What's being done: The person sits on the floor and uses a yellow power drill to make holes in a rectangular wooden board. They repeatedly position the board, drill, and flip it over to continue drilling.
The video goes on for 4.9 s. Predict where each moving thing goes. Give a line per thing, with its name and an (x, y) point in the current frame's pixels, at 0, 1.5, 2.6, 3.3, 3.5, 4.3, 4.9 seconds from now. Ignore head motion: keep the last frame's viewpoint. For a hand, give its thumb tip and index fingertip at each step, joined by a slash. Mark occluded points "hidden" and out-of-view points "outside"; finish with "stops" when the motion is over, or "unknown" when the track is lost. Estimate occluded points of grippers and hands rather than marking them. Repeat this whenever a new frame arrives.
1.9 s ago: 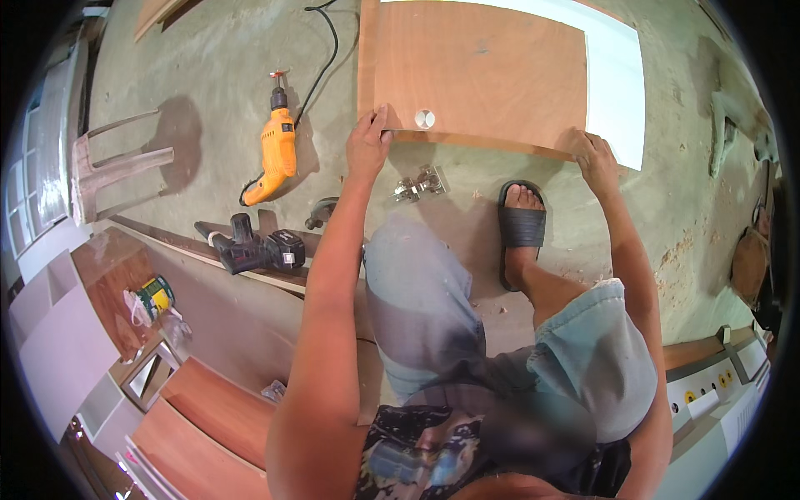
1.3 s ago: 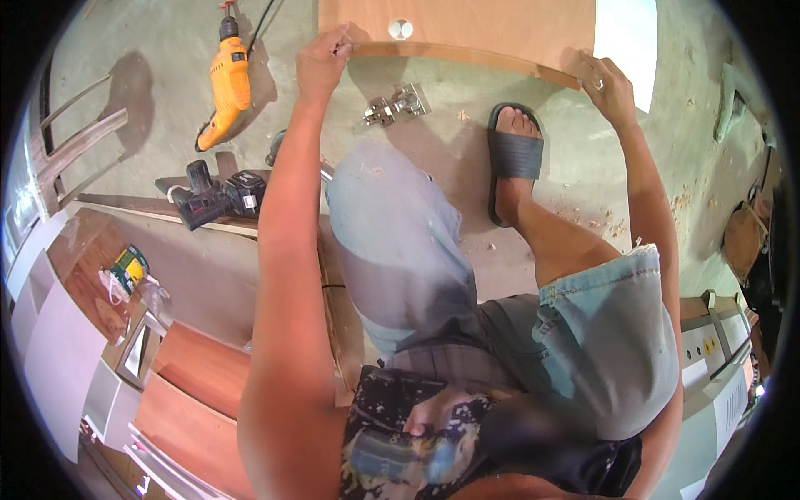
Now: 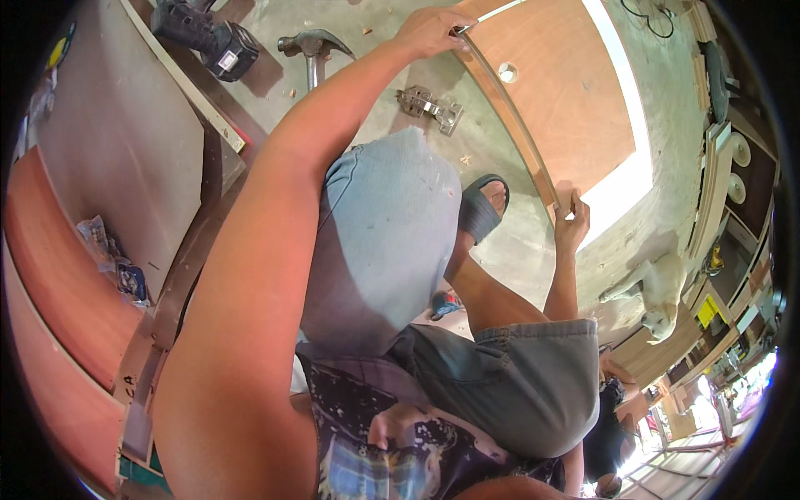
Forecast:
brown wooden board with round hole: (565, 90) (561, 92) (561, 180) (561, 180) (561, 180) (561, 180) (561, 167)
left hand: (467, 48)/(473, 26) (460, 39)/(478, 27) (416, 51)/(415, 17) (447, 11)/(441, 9) (451, 5)/(451, 5) (482, 15)/(468, 17) (485, 27)/(468, 26)
right hand: (557, 207)/(573, 193) (557, 203)/(573, 189) (546, 232)/(571, 214) (527, 259)/(539, 246) (517, 270)/(527, 258) (564, 222)/(588, 207) (560, 203)/(578, 191)

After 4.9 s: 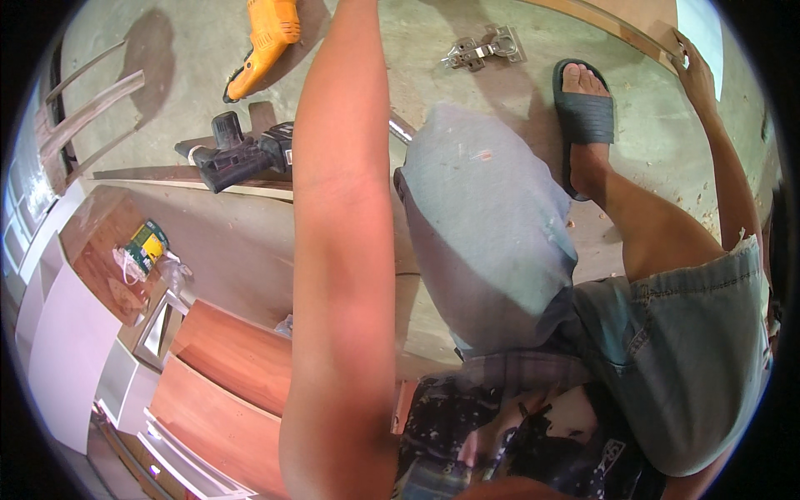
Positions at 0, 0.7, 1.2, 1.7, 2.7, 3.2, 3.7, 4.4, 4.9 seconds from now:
brown wooden board with round hole: (638, 12) outside outside outside outside outside stops
yellow corded power drill: (271, 27) (271, 27) (271, 27) (271, 27) (271, 27) (271, 27) (278, 13) (170, 27) hidden
left hand: outside outside outside outside outside (443, 28)/outside (301, 13)/(253, 16) (179, 31)/(110, 34) unknown
right hand: (671, 51)/(674, 27) (672, 51)/(674, 30) (671, 52)/(674, 29) (668, 56)/(672, 33) (668, 58)/(669, 32) (660, 72)/(682, 49) (571, 181)/(567, 162) (719, 171)/(716, 161) unknown

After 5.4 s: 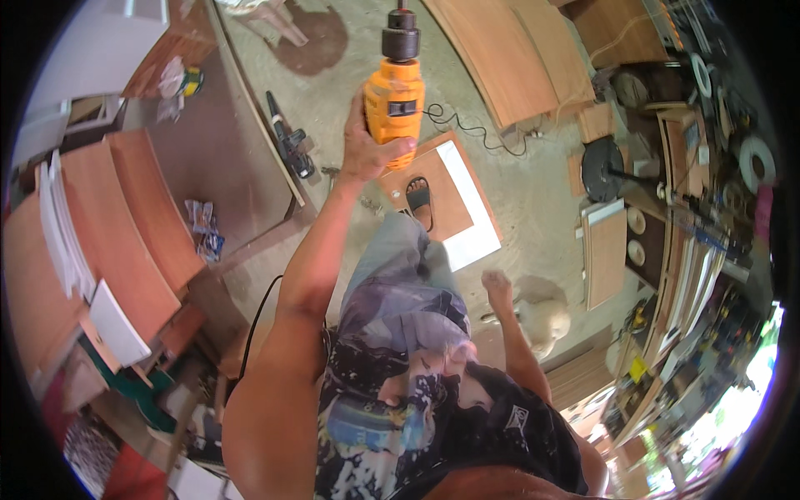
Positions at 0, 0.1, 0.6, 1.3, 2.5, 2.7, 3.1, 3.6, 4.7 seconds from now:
yellow corded power drill: (394, 110) (409, 110) (429, 139) (398, 203) (413, 209) (421, 211) (417, 209) (415, 207) (411, 205)
left hand: (414, 140)/(387, 86) (427, 142)/(405, 89) (313, 183)/(263, 122) (434, 319)/(385, 299) (432, 208)/(420, 217) (440, 211)/(424, 221) (438, 210)/(423, 218) (438, 211)/(422, 218) (429, 206)/(415, 215)
right hand: (482, 275)/(483, 273) (485, 192)/(489, 180) (427, 75)/(393, 99) (359, 169)/(366, 185) (407, 210)/(411, 208) (412, 211)/(415, 209) (410, 209)/(413, 208) (406, 209)/(408, 208) (402, 207)/(407, 207)

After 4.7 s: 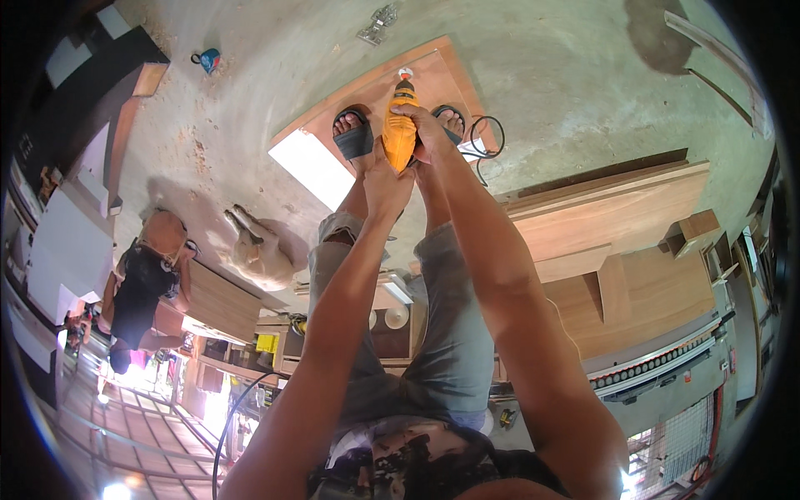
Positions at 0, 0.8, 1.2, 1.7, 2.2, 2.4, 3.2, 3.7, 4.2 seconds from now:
yellow corded power drill: (400, 129) (400, 128) (399, 126) (397, 127) (401, 122) (404, 110) stops
left hand: (404, 168)/(380, 135) (406, 165)/(382, 134) (408, 160)/(381, 132) (403, 164)/(376, 132) (404, 163)/(379, 129) (416, 152)/(387, 123) (424, 147)/(390, 121) (422, 145)/(389, 121) (424, 141)/(393, 127)
right hand: (393, 107)/(391, 110) (393, 105)/(390, 108) (393, 103)/(390, 105) (393, 107)/(391, 107) (404, 103)/(394, 104) (404, 99)/(410, 96) (392, 117)/(396, 102) stops

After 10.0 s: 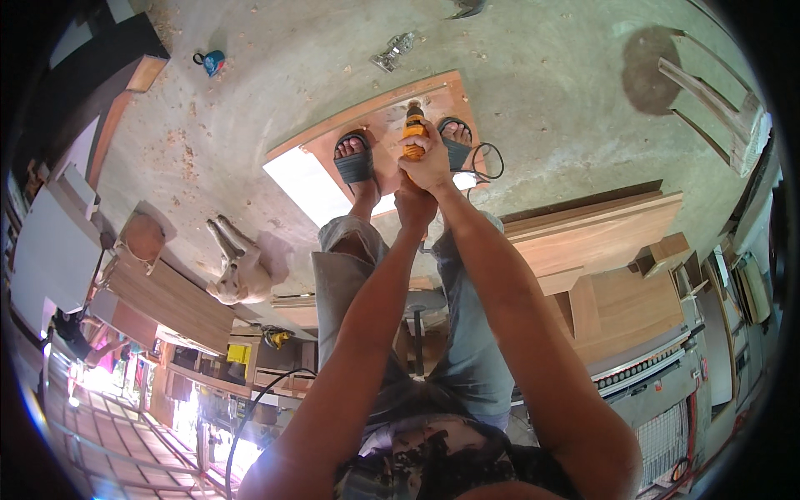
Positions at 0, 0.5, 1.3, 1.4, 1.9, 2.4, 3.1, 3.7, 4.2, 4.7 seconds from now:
yellow corded power drill: (414, 142) (413, 144) (409, 143) (410, 141) (414, 143) (417, 159) (619, 316) (727, 190) (555, 85) (498, 58)
left hand: (438, 178)/(411, 163) (438, 178)/(412, 164) (437, 177)/(412, 162) (437, 178)/(412, 163) (436, 179)/(408, 162) (426, 197)/(410, 178) (638, 314)/(649, 177) (714, 240)/(734, 187) (531, 99)/(576, 110) (482, 67)/(513, 74)
right hand: (402, 159)/(403, 143) (400, 160)/(402, 143) (397, 162)/(398, 147) (398, 160)/(399, 144) (401, 158)/(403, 145) (403, 179)/(406, 163) (574, 439)/(648, 266) (269, 330)/(272, 327) (229, 160)/(235, 150) (306, 146)/(308, 158)

